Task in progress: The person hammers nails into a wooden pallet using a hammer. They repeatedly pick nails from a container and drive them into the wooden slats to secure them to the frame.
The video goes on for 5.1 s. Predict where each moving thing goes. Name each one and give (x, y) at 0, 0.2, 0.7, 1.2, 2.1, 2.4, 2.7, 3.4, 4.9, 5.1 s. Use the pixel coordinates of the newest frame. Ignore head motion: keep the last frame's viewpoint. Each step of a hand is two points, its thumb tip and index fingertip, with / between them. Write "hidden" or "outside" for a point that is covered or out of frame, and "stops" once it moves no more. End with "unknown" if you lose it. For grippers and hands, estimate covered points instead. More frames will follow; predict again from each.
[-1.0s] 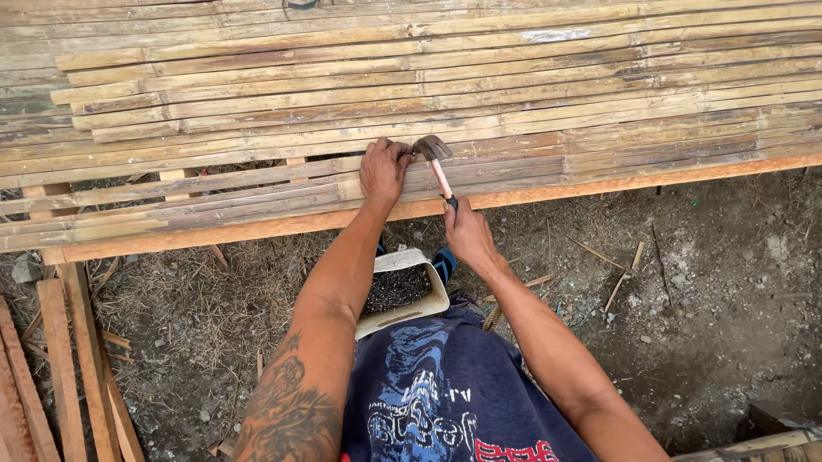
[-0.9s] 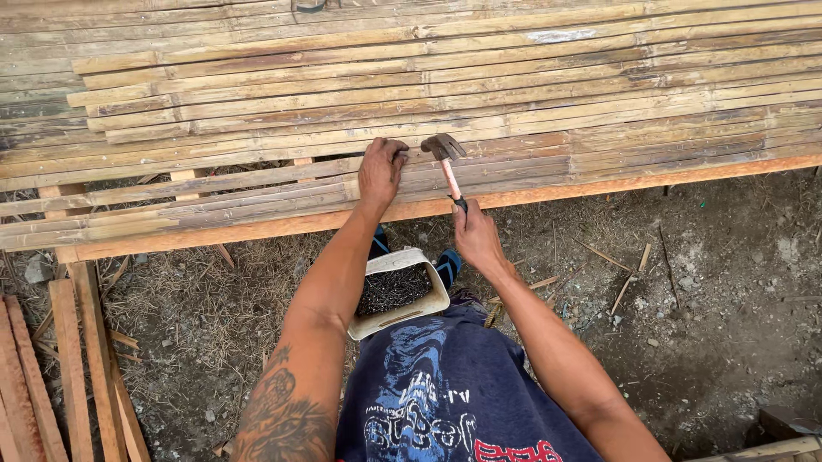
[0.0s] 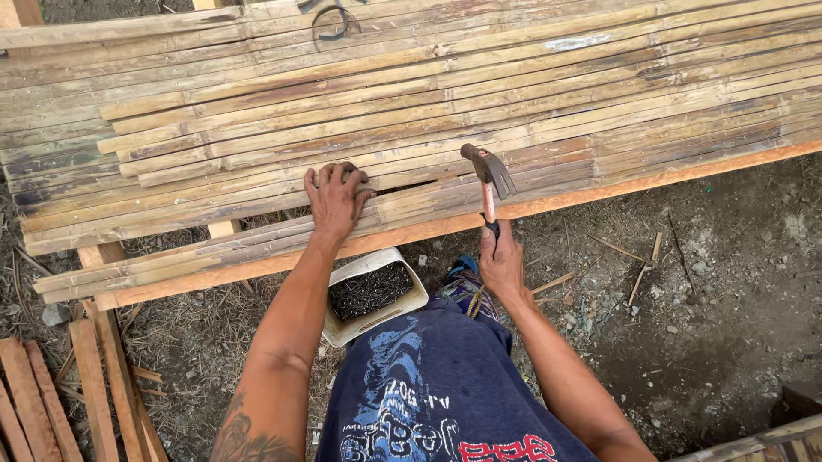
claw hammer: (488, 190) (476, 168) (583, 151) (456, 176) (380, 196) (381, 195) (375, 189) (338, 169) (361, 155) (359, 175)
small dark nail: hidden hidden hidden hidden hidden hidden (330, 233) (317, 157) hidden hidden
left hand: (371, 191)/(363, 177) (368, 188)/(362, 180) (366, 185)/(357, 179) (359, 182)/(355, 174) (367, 295)/(373, 290) (361, 293)/(368, 283) (332, 241)/(337, 228) (325, 164)/(320, 157) (308, 179)/(298, 165) (339, 222)/(343, 216)
right hand: (482, 222)/(487, 222) (482, 213)/(488, 214) (522, 203)/(519, 199) (465, 210)/(474, 213) (397, 224)/(410, 221) (398, 224)/(410, 220) (391, 217)/(405, 215) (364, 190)/(376, 188) (377, 191)/(391, 192) (379, 198)/(393, 197)

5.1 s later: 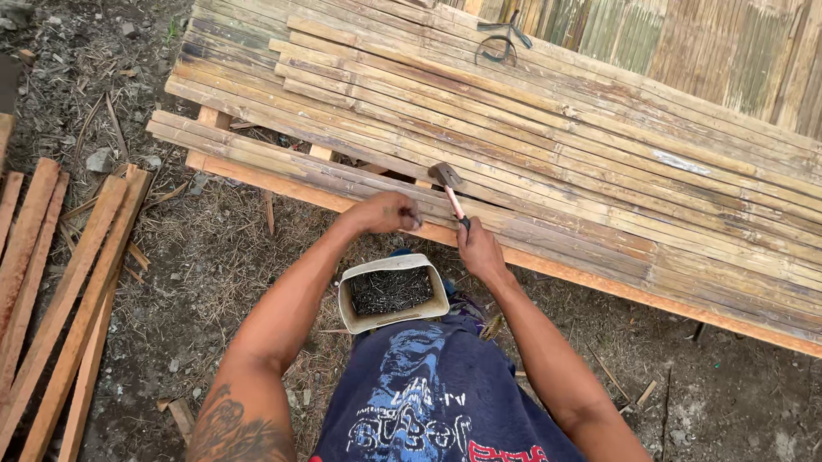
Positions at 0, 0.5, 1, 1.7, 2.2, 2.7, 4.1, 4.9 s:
claw hammer: (452, 196) (464, 197) (473, 178) (390, 135) (377, 137) (382, 117) (389, 151) (362, 130)
small dark nail: hidden hidden (430, 295) (348, 122) (358, 125) hidden hidden hidden
left hand: (414, 227)/(417, 224) (425, 306)/(427, 302) (429, 301)/(434, 289) (354, 126)/(352, 117) (362, 135)/(362, 125) (339, 122)/(351, 98) (366, 266)/(371, 265) (317, 163)/(325, 156)
right hand: (461, 225)/(470, 229) (476, 220)/(479, 214) (478, 213)/(485, 216) (403, 167)/(405, 173) (387, 162)/(396, 162) (391, 149)/(401, 154) (401, 180)/(415, 185) (377, 158)/(387, 170)

